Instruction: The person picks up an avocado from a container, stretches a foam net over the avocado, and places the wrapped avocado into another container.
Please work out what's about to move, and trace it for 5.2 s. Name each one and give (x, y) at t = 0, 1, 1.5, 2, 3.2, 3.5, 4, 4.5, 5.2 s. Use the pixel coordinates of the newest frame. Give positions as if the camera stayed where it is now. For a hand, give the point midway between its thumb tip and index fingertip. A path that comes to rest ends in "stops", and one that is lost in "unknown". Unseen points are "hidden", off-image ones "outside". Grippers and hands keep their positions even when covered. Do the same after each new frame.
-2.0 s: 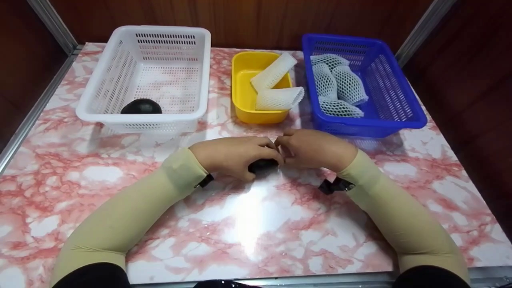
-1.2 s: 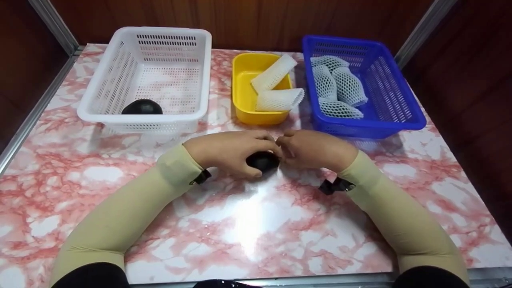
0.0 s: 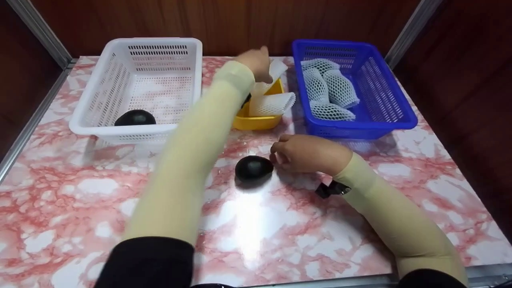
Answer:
white foam net: (273, 73) (271, 64) (263, 74) (231, 145) hidden hidden hidden (222, 171) (226, 164)
left hand: (273, 62) (270, 59) (262, 75) (225, 143) (233, 149) (226, 166) (198, 169) (215, 173) (234, 165)

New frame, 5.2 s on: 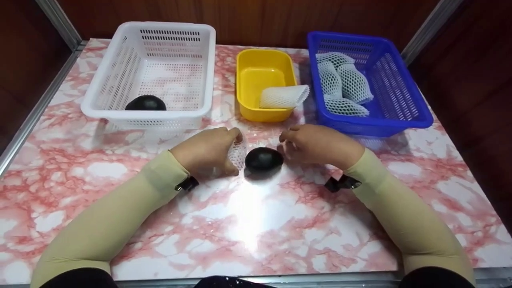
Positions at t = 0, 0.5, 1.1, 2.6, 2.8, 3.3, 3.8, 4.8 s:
dark avocado: (264, 160) (264, 160) (261, 157) (256, 146) stops
white foam net: (235, 154) (236, 154) (236, 152) (235, 147) (236, 146) (244, 148) (241, 148) (248, 150)
left hand: (243, 156) (244, 155) (244, 155) (244, 146) (245, 149) (261, 150) (250, 149) (260, 151)
right hand: (289, 148) (276, 155) (268, 156) (261, 145) (261, 144) (261, 145) (264, 143) (265, 145)

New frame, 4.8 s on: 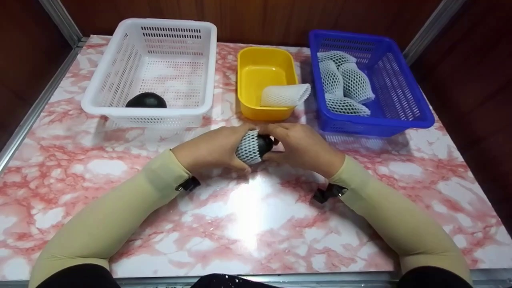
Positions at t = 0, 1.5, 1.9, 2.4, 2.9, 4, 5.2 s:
white foam net: (248, 148) (252, 148) (252, 149) (254, 144) (261, 152) (249, 156) (253, 149)
left hand: (260, 150) (261, 151) (248, 157) (262, 149) (262, 157) (237, 161) (230, 160)
right hand: (266, 144) (271, 145) (274, 146) (278, 140) (276, 149) (250, 162) (256, 155)

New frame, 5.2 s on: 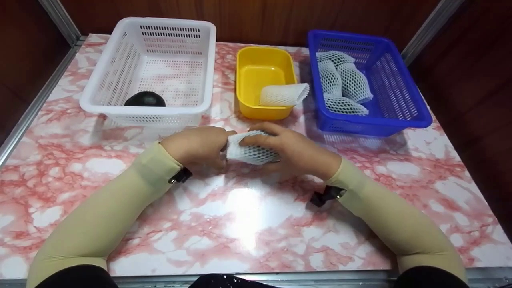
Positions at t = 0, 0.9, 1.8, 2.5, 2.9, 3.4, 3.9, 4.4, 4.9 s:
dark avocado: (257, 148) (278, 114) (279, 114) (257, 169) (257, 165) (268, 150) (313, 97) (370, 68) (377, 86)
white foam net: (252, 148) (277, 113) (278, 111) (252, 169) (253, 165) (264, 150) (310, 95) (367, 66) (375, 85)
right hand: (254, 154) (283, 105) (286, 104) (258, 173) (258, 171) (268, 152) (314, 99) (371, 66) (381, 85)

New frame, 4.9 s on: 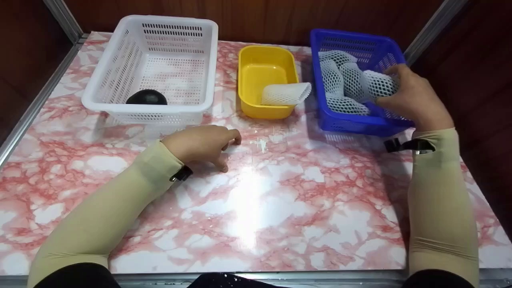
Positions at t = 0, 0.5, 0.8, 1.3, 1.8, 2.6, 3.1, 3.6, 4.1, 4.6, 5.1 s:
dark avocado: (379, 86) (376, 99) (370, 104) (369, 104) (368, 104) hidden hidden (378, 108) stops
white foam net: (378, 85) (375, 99) (369, 104) (368, 104) (367, 104) hidden hidden (378, 107) stops
right hand: (384, 84) (380, 98) (375, 104) (372, 104) (373, 100) (356, 78) (322, 94) (292, 121) (273, 147) (269, 160) (269, 166)

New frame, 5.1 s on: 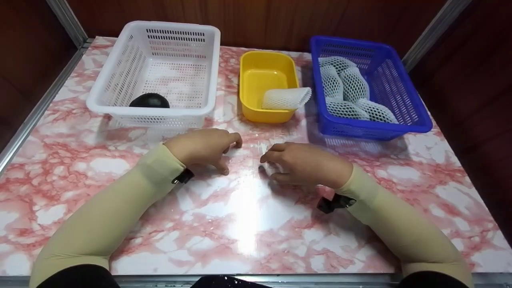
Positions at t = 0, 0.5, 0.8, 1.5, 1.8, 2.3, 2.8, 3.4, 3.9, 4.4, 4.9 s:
dark avocado: (150, 102) (150, 102) (150, 102) (150, 102) (150, 102) (150, 102) (150, 102) (152, 102) (149, 101) (147, 97) (150, 90)
left hand: (238, 158) (237, 157) (239, 160) (228, 111) (204, 91) (169, 96) (161, 103) (164, 108) (160, 108) (159, 103) (162, 93)

